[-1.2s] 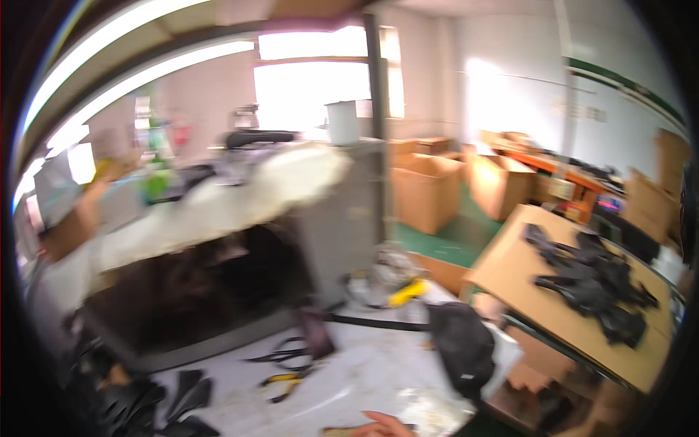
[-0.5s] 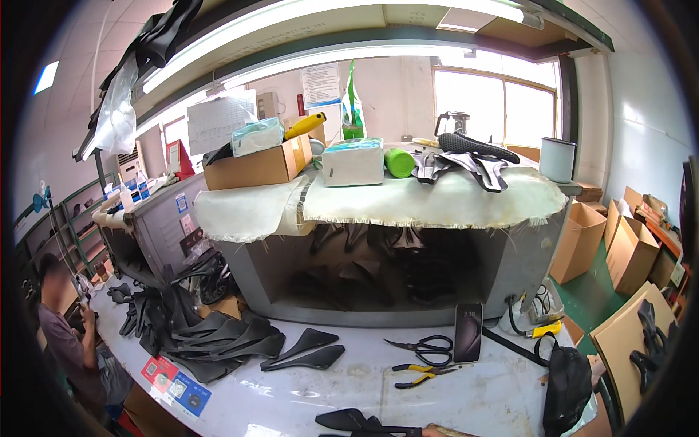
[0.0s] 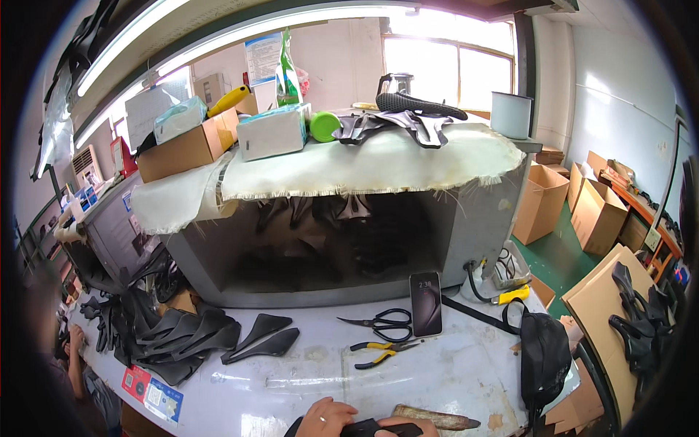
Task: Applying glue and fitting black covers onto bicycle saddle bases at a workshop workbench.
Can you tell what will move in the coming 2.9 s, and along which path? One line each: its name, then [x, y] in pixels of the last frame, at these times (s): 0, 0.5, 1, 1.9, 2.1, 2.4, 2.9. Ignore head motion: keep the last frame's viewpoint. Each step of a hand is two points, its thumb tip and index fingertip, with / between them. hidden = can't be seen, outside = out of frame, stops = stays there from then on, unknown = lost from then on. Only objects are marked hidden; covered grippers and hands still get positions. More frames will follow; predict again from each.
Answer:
black split saddle cover: [377, 429] [416, 395] [406, 398] [290, 271] [280, 274] [290, 266] hidden
black flared saddle cover: [297, 428] [269, 397] [272, 375] stops
left hand: outside/[358, 422] [240, 372]/[235, 343] [317, 292]/[304, 272] [192, 414]/[196, 396] [260, 412]/[281, 407] [266, 427]/[287, 424] outside/[294, 436]
right hand: [382, 429]/[380, 425] [456, 390]/[450, 387] [453, 396]/[447, 393] [334, 273]/[332, 270] [300, 282]/[308, 273] [309, 269]/[316, 255] [260, 244]/[260, 231]

